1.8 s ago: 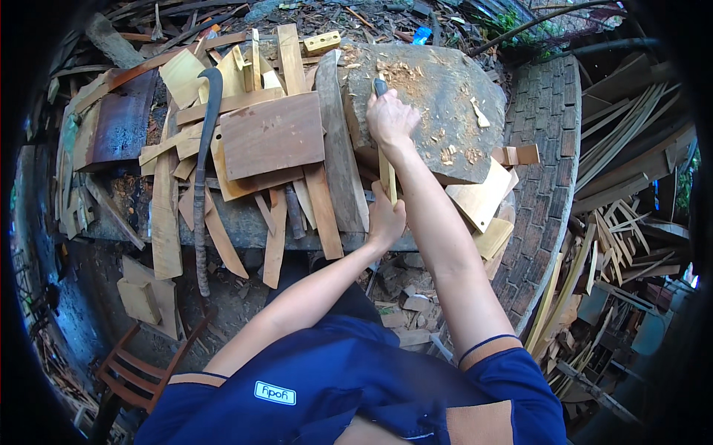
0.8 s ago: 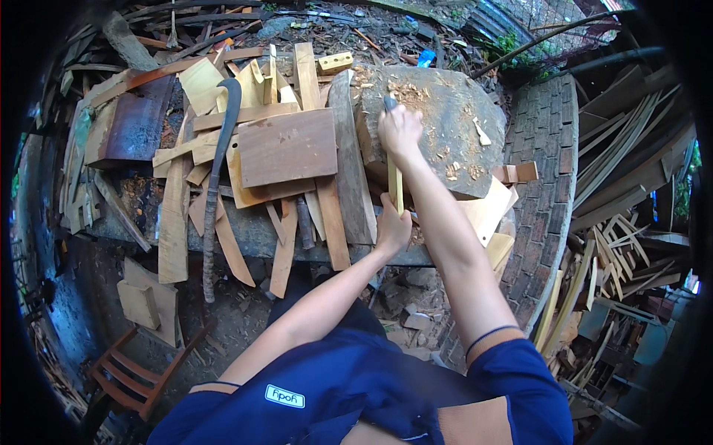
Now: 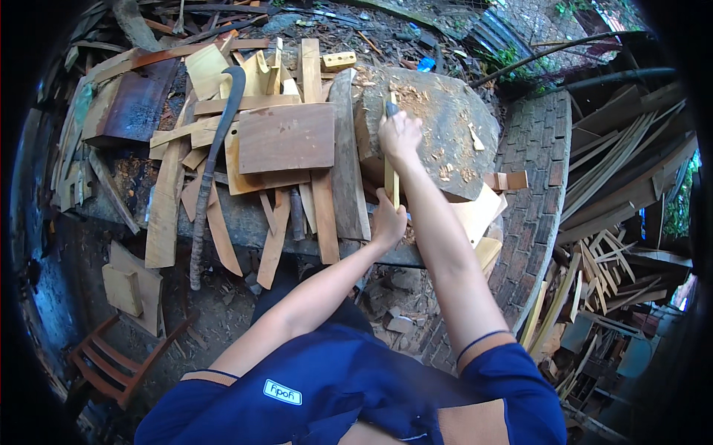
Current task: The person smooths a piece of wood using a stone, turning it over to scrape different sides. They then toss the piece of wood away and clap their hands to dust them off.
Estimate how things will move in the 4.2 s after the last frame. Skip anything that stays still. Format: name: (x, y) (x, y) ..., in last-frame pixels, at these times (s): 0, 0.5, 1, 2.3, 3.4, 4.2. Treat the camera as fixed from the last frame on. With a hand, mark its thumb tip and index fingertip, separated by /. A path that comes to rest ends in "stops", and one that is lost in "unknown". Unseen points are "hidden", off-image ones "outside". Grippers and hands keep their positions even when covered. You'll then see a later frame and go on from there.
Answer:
long yellow wooden slat: (391, 165) (395, 156) (393, 168) (401, 145) (370, 187) (299, 202)
dark grey smoothing stone: (392, 112) (395, 93) (397, 122) (408, 78) (430, 194) (411, 201)
left hand: (400, 207)/(388, 194) (401, 210)/(389, 198) (400, 206)/(387, 194) (391, 206)/(386, 192) (377, 207)/(378, 196) (373, 218)/(360, 186)
right hand: (383, 118)/(399, 123) (385, 99)/(399, 107) (385, 127)/(400, 133) (403, 72)/(419, 80) (447, 184)/(428, 134) (408, 165)/(403, 167)

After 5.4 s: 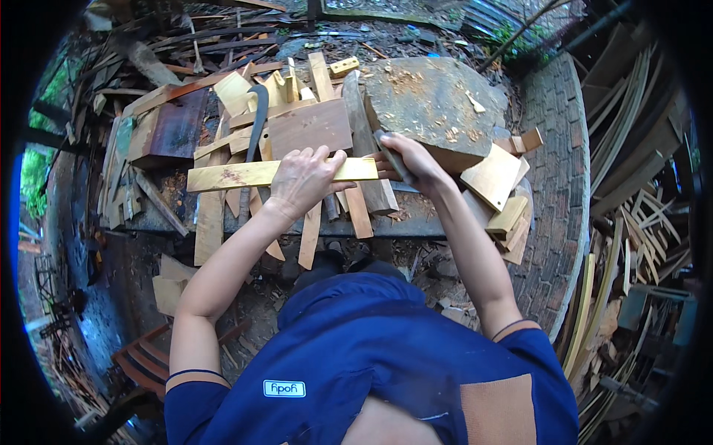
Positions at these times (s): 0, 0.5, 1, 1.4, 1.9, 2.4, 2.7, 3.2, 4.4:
long yellow wooden slat: (281, 172) (291, 174) (301, 179) (306, 182) (337, 195) (326, 215) (317, 220) (309, 224) (295, 146)
dark grey smoothing stone: (393, 157) (382, 167) (388, 156) (387, 154) (396, 170) (387, 167) (408, 157) (368, 154) (406, 166)
left hand: (353, 187)/(338, 159) (356, 191)/(342, 162) (362, 176)/(340, 153) (361, 191)/(347, 162) (339, 168)/(363, 193) (334, 160)/(361, 191) (334, 157)/(351, 199) (349, 172)/(352, 195) (207, 140)/(207, 138)
right hand: (380, 139)/(374, 147) (371, 143)/(366, 151) (389, 130)/(368, 135) (383, 125)/(376, 132) (378, 141)/(375, 124) (374, 152)/(364, 130) (392, 143)/(380, 107) (362, 157)/(352, 149) (396, 141)/(391, 135)

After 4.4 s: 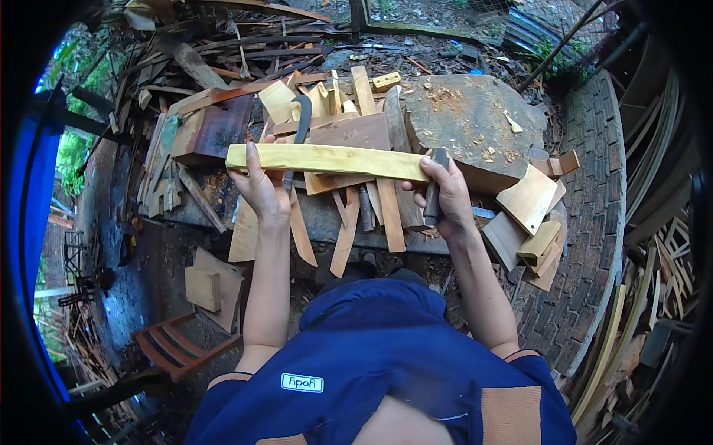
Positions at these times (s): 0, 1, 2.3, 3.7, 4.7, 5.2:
long yellow wooden slat: (330, 159) (331, 184) (337, 215) (338, 223) (330, 248) (352, 214)
dark grey smoothing stone: (436, 185) (445, 158) (410, 179) (426, 175) (394, 191) (429, 168)
left hand: (247, 148)/(247, 146) (344, 184)/(350, 151) (354, 212)/(364, 179) (350, 247)/(369, 216) (335, 239)/(375, 238) (330, 218)/(354, 207)
right hand: (426, 159)/(423, 153) (434, 131)/(424, 116) (397, 154)/(381, 153) (413, 144)/(388, 144) (378, 178)/(370, 174) (428, 131)/(414, 132)

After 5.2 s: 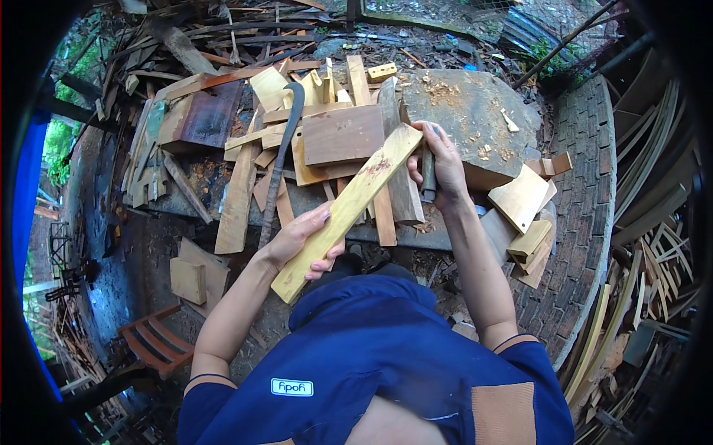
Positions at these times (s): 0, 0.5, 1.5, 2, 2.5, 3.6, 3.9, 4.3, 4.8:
long yellow wooden slat: (349, 209) (371, 200) (370, 209) (362, 215) (366, 209) (367, 183) (376, 176) (355, 181) (361, 170)
dark grey smoothing stone: (429, 165) (430, 149) (436, 158) (451, 163) (453, 169) (437, 143) (433, 126) (449, 140) (433, 139)
left hand: (327, 213)/(350, 202) (360, 210)/(372, 197) (364, 219)/(371, 206) (350, 222)/(367, 217) (356, 226)/(365, 209) (365, 201)/(371, 182) (375, 192)/(381, 181) (340, 184)/(352, 186) (350, 167)/(364, 181)
right hand: (431, 128)/(416, 128) (447, 111)/(433, 106) (441, 119)/(433, 122) (456, 130)/(435, 122) (446, 130)/(430, 128) (445, 113)/(432, 111) (445, 97)/(430, 93) (442, 107)/(426, 108) (439, 98)/(425, 99)

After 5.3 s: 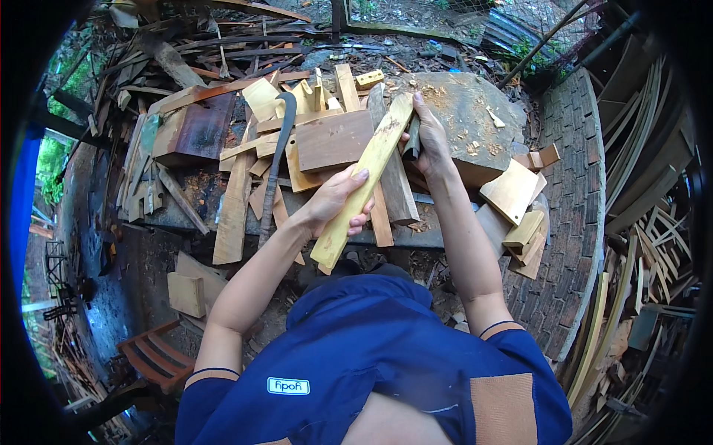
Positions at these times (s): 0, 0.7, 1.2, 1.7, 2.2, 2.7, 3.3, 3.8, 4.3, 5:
long yellow wooden slat: (365, 180) (369, 179) (353, 183) (373, 179) (380, 177) (377, 176) (382, 182) (369, 176) (367, 166) (365, 173)
dark grey smoothing stone: (413, 133) (418, 141) (438, 141) (410, 127) (413, 134) (442, 132) (426, 141) (437, 133) (383, 115) (409, 132)
left hand: (367, 172)/(376, 178) (386, 188)/(384, 174) (351, 156)/(365, 178) (384, 188)/(378, 153) (377, 205)/(378, 153) (362, 216)/(379, 169) (358, 217)/(379, 169) (357, 213)/(367, 180) (373, 187)/(369, 147) (357, 174)/(380, 180)
right hand: (420, 96)/(407, 101) (423, 94)/(415, 103) (417, 103)/(409, 108) (407, 102)/(412, 94) (418, 92)/(404, 102) (440, 98)/(418, 102) (423, 101)/(405, 109) (448, 102)/(424, 98) (370, 112)/(384, 88) (412, 84)/(386, 85)

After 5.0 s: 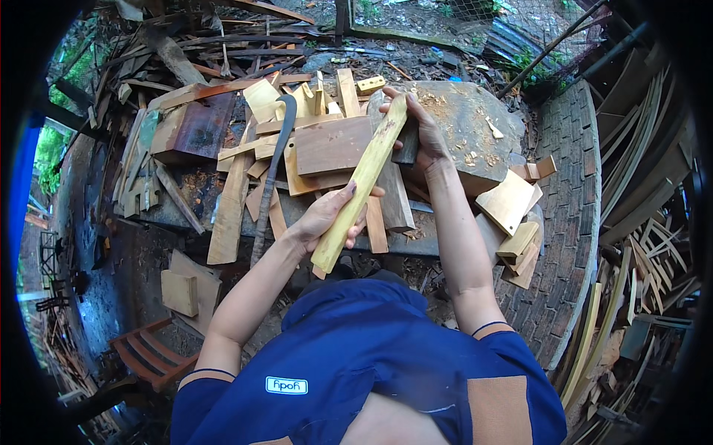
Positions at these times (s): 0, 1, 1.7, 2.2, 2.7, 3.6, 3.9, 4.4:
long yellow wooden slat: (362, 181) (369, 183) (347, 186) (351, 192) (329, 188) (386, 153) (405, 144) (410, 148)
dark grey smoothing stone: (407, 141) (416, 138) (417, 147) (403, 145) (396, 167) (394, 185) (434, 159) (411, 153)
left hand: (354, 182)/(376, 188) (366, 224)/(370, 173) (341, 214)/(344, 179) (359, 187)/(362, 176) (318, 148)/(345, 154) (382, 168)/(385, 159) (395, 155)/(403, 155) (398, 164)/(403, 175)
right hand: (411, 93)/(385, 94) (416, 98)/(405, 97) (413, 120)/(400, 119) (392, 112)/(392, 122) (391, 137)/(382, 137) (391, 165)/(403, 148) (427, 157)/(424, 161) (411, 153)/(422, 141)

